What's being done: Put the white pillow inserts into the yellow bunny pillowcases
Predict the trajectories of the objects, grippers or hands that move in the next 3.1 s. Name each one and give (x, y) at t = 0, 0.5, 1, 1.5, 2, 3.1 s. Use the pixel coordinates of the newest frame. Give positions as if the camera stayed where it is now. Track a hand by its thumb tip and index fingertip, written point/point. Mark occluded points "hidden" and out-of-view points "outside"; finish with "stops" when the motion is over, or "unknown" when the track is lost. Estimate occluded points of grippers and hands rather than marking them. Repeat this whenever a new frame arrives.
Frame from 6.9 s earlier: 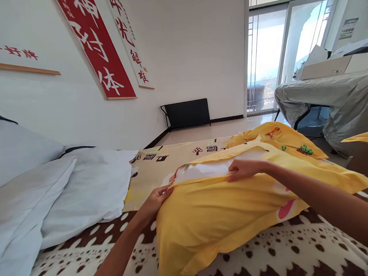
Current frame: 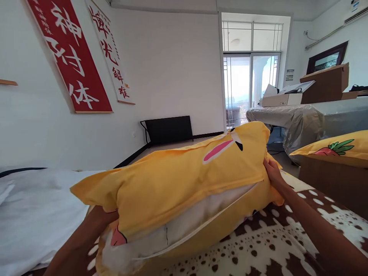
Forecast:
yellow bunny pillowcase: (187, 193) (192, 184) (203, 202) (206, 208) (211, 207) (213, 207)
white pillow insert: (184, 220) (183, 199) (195, 210) (186, 211) (197, 201) hidden
left hand: (132, 197)/(123, 194) (122, 167)/(116, 166) (152, 180)/(148, 178) (128, 206)/(120, 202) (193, 241)/(183, 210) (155, 222)/(166, 210)
right hand: (262, 158)/(258, 161) (288, 144)/(279, 152) (260, 154)/(261, 148) (191, 172)/(184, 176) (163, 195)/(166, 189) (186, 207)/(180, 204)

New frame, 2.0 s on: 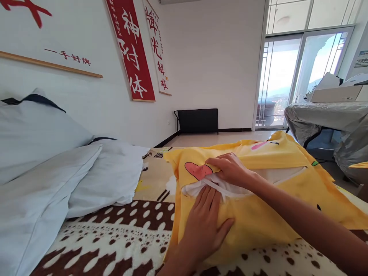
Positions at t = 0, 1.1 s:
left hand: (232, 221)/(224, 191) (200, 194)/(210, 187)
right hand: (207, 173)/(208, 169) (228, 189)/(222, 186)

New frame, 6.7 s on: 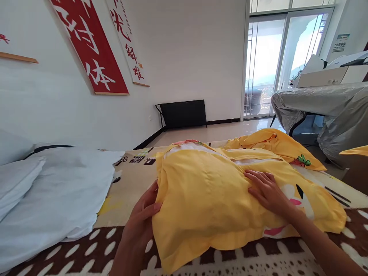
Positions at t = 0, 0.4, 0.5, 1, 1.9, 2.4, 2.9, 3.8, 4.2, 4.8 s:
yellow bunny pillowcase: (233, 195) (235, 198) (236, 196) (235, 201) (236, 201) (239, 201) (234, 204) (234, 222) (236, 222) (210, 144)
white pillow insert: (201, 151) (191, 151) (189, 149) (197, 163) (195, 168) (199, 169) (208, 169) (225, 199) (197, 200) (205, 158)
left hand: (164, 202)/(166, 175) (163, 211)/(160, 172) (165, 203)/(165, 173) (148, 222)/(152, 209) (154, 221)/(153, 229) (154, 226)/(151, 235) (155, 207)/(157, 212) (172, 200)/(168, 208) (165, 219)/(162, 233) unknown
right hand: (249, 191)/(242, 176) (228, 218)/(219, 204) (192, 254)/(186, 222) (178, 222)/(175, 228) (168, 262)/(164, 244) (196, 205)/(193, 192) (238, 170)/(237, 172) (259, 231)/(264, 238) (295, 182)/(306, 187) (313, 145)/(313, 126)

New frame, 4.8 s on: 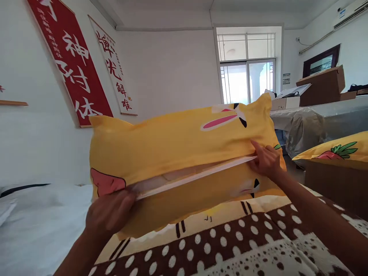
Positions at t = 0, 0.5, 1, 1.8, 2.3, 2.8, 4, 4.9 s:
yellow bunny pillowcase: (187, 165) (198, 194) (200, 192) (203, 193) (194, 191) (214, 219) (224, 210) (221, 230)
white pillow insert: (184, 176) (201, 213) (206, 210) (204, 201) (172, 205) hidden (221, 205) (227, 190)
right hand: (249, 157)/(249, 145) (255, 191)/(250, 175) (266, 185)/(259, 184) (247, 189)/(249, 184) (246, 170)/(245, 174) (261, 170)/(255, 167) unknown

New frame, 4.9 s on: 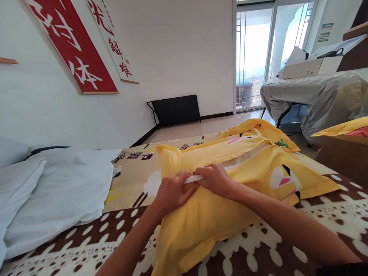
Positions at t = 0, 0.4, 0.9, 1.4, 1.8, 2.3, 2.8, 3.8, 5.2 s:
yellow bunny pillowcase: (230, 195) (222, 189) (212, 181) (193, 136) (208, 163) (207, 169) (204, 205) (209, 193) (208, 190)
white pillow insert: (239, 160) (224, 161) (209, 162) (193, 164) hidden hidden hidden hidden hidden
left hand: (195, 182)/(190, 183) (174, 181)/(180, 180) (161, 155)/(159, 164) unknown
right hand: (197, 178)/(198, 180) (253, 168)/(258, 165) (255, 147)/(252, 141) (295, 136)/(288, 131) (270, 158)/(266, 162) (264, 166)/(270, 171) (287, 144)/(300, 160) (249, 167)/(254, 174) (261, 147)/(262, 153)

